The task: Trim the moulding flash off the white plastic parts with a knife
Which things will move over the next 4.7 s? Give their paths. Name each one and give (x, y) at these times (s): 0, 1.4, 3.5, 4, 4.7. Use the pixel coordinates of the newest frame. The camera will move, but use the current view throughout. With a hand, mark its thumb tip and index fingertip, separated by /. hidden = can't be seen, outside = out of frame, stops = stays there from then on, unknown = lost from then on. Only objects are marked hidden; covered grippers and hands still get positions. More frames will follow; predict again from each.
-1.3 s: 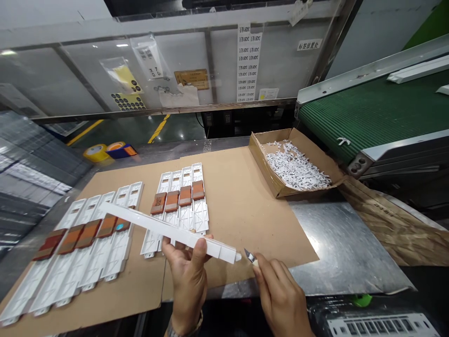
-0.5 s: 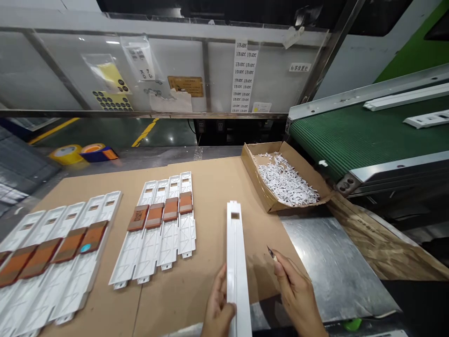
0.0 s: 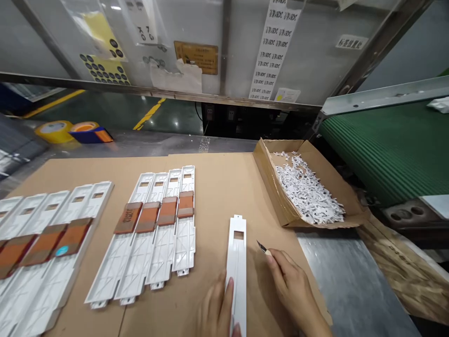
craft knife with pale handle: (269, 255) (251, 242) (251, 231) (252, 239) (250, 239)
white plastic panel with square window: (237, 286) (236, 267) hidden (236, 265) (236, 267)
left hand: (230, 311)/(230, 278) (251, 281)/(242, 261) unknown
right hand: (271, 257)/(265, 254) (253, 240)/(255, 246) (251, 226)/(255, 231) (254, 238)/(253, 238) (252, 235)/(253, 238)

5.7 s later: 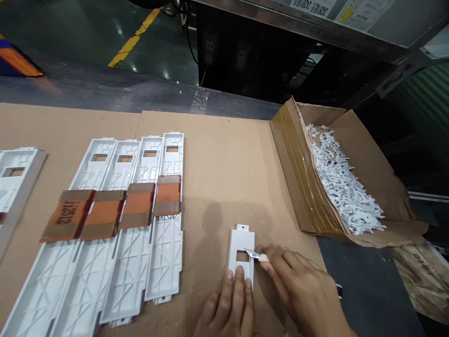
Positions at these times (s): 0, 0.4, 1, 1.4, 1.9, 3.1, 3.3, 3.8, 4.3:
craft knife with pale handle: (264, 257) (263, 258) (264, 257) (265, 258) (263, 258) (281, 258) (300, 268) (403, 311) (256, 293)
white plastic panel with square window: (240, 292) (240, 292) (240, 292) (240, 292) (240, 292) (240, 297) (240, 302) (259, 311) (228, 295)
left hand: (260, 323)/(249, 282) (260, 324)/(249, 282) (259, 322)/(249, 282) (259, 321)/(249, 281) (259, 321)/(250, 282) (251, 319)/(250, 281) (245, 330)/(271, 319) outside/(258, 300) outside/(233, 294)
right hand: (271, 261)/(265, 254) (271, 261)/(265, 252) (270, 260)/(263, 251) (271, 261)/(264, 251) (268, 262)/(262, 251) (291, 268)/(280, 254) (305, 278)/(292, 262) (401, 326)/(382, 293) (264, 303)/(256, 287)

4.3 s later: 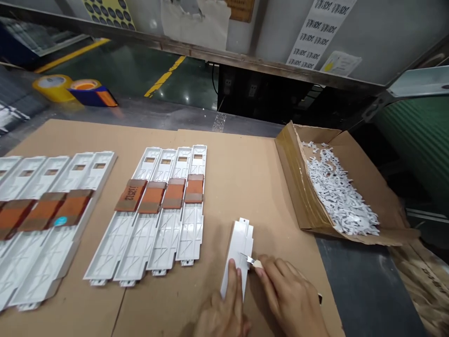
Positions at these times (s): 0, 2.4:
craft knife with pale handle: (258, 265) outside
white plastic panel with square window: (235, 276) outside
left hand: (237, 313)/(239, 273) outside
right hand: (264, 269)/(259, 263) outside

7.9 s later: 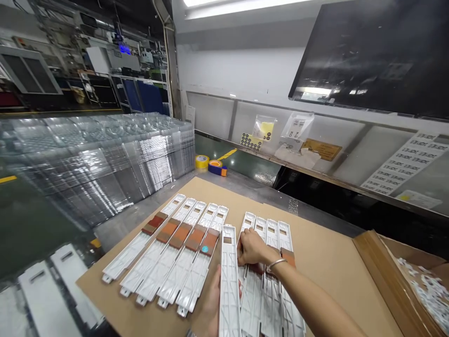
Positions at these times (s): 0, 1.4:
white plastic panel with square window: (229, 290) (243, 311)
brown taped block with black numbers: (242, 253) (241, 328)
left hand: (224, 263)/(235, 279) (247, 334)/(245, 295)
right hand: (236, 248)/(238, 243) (247, 288)/(252, 263)

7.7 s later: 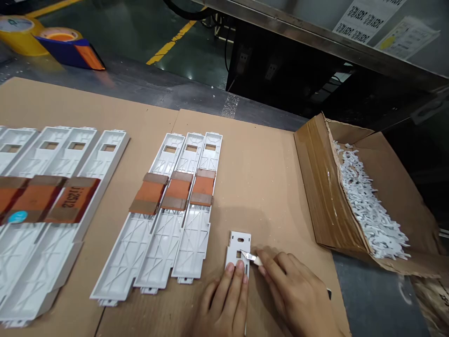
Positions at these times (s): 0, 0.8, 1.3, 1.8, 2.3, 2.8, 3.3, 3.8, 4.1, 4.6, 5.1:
craft knife with pale handle: (259, 262) (258, 259) (258, 257) (259, 250) (265, 247) (307, 266) outside (281, 284) (278, 280) (277, 276) (277, 269)
white ladder-like slotted plastic strip: (235, 290) (235, 289) (235, 289) (236, 290) (235, 290) (235, 299) (249, 300) (244, 299) (244, 298) stops
left hand: (238, 305)/(248, 277) (239, 304)/(248, 277) (242, 305)/(248, 278) (237, 303)/(247, 277) (237, 303)/(247, 277) (247, 335)/(254, 324) outside/(255, 303) (247, 328)/(242, 326) (245, 326)/(244, 327) (243, 320)/(244, 328) (238, 315)/(242, 330)
right hand: (267, 267)/(258, 251) (267, 262)/(259, 249) (272, 258)/(261, 249) (269, 245)/(261, 242) (271, 246)/(263, 240) (313, 277)/(300, 260) outside/(379, 331) (292, 297)/(281, 274) (287, 292)/(278, 270) (288, 284)/(277, 267) (291, 271)/(280, 259)

